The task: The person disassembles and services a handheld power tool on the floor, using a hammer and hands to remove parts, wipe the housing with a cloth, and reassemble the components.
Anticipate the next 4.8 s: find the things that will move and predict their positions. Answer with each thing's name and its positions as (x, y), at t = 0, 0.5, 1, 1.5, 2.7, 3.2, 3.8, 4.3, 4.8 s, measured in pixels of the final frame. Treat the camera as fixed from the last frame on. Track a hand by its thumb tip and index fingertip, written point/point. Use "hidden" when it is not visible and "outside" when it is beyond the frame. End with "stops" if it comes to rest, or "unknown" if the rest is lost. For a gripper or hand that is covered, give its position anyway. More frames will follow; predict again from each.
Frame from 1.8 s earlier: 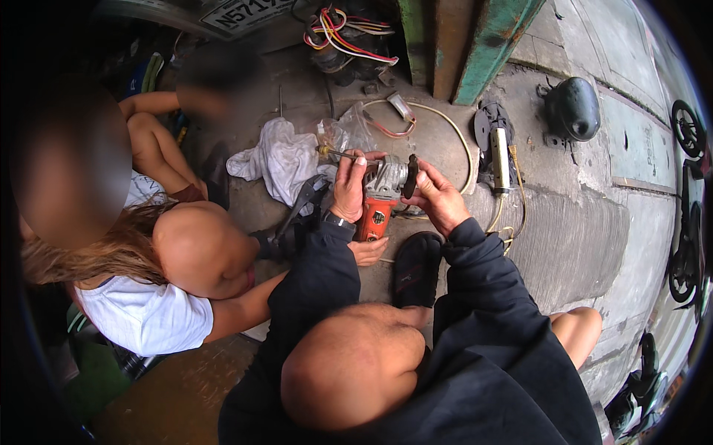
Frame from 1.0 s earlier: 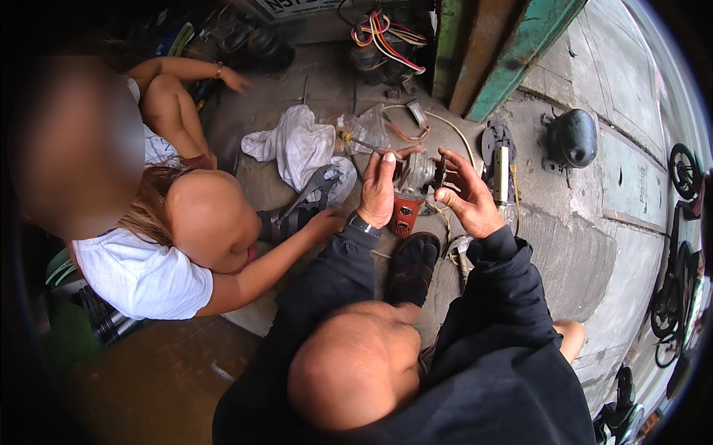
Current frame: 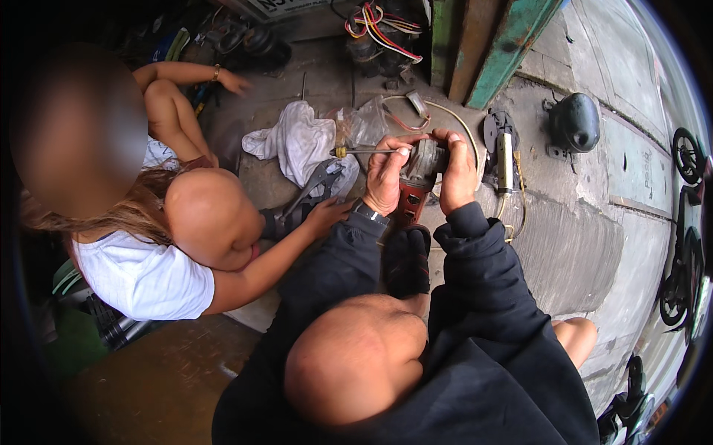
orange angle grinder: (419, 178) (415, 180) (424, 179) (424, 177) (425, 173) (420, 172) (415, 199) (413, 196) (410, 188)
white cloth rag: (294, 140) (294, 140) (294, 140) (294, 140) (294, 140) (294, 140) (294, 140) (294, 140) (304, 101)
left hand: (406, 150)/(413, 149) (398, 154)/(406, 150) (412, 156)/(431, 144) (408, 152)/(421, 136) (407, 145)/(420, 131) (400, 140)/(416, 124) (388, 149)/(405, 139) (341, 166)/(361, 153) (386, 138)/(408, 132)
right hand: (457, 136)/(436, 132) (454, 127)/(435, 134) (462, 136)/(444, 141) (481, 133)/(450, 141) (467, 133)/(470, 118) (444, 99)/(441, 90) (361, 148)/(361, 136) (368, 147)/(369, 138) (299, 82)/(323, 85)

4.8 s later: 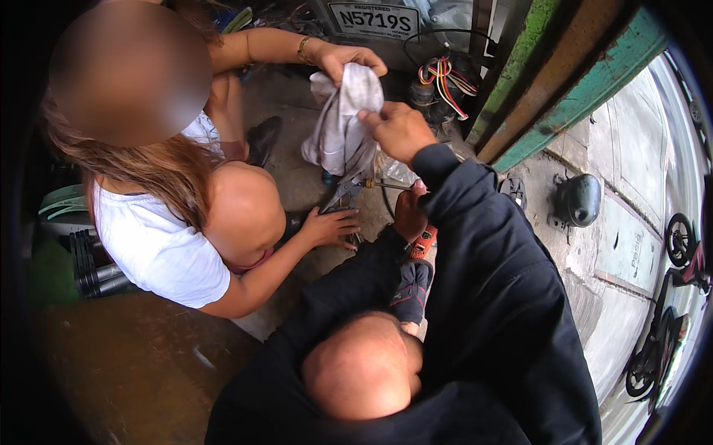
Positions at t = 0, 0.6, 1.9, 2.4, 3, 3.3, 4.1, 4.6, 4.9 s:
orange angle grinder: (426, 231) (431, 212) (443, 223) (455, 222) (446, 220) stops
yellow-handled screwdriver: (383, 185) (378, 185) (405, 197) hidden hidden hidden (405, 203) hidden hidden
white cloth rag: (345, 125) (524, 142) (483, 200) (489, 197) (488, 198) (484, 200) (476, 213) (479, 192) (483, 191)
left hand: (417, 183)/(434, 181) (411, 179)/(432, 178) (431, 197)/(440, 194) (448, 201)/(455, 194) (436, 199)/(442, 192) stops
right hand: (361, 112)/(377, 120) (587, 147)/(577, 130) (471, 205)/(467, 189) (497, 200)/(473, 195) (484, 203)/(467, 190) (477, 203)/(463, 192) (494, 193)/(465, 204) (481, 189)/(461, 198) (477, 190)/(462, 193)

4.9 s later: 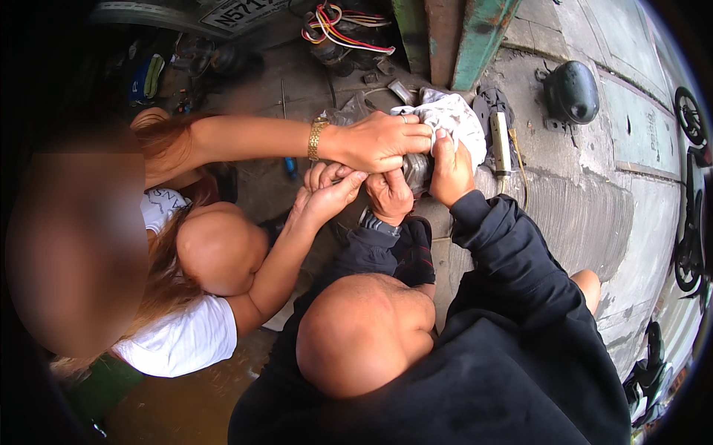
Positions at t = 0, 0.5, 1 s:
left hand: (390, 158)/(400, 148) (387, 153)/(396, 143) (384, 156)/(384, 139)
right hand: (441, 132)/(428, 139) (430, 134)/(422, 136) (424, 139)/(421, 134)

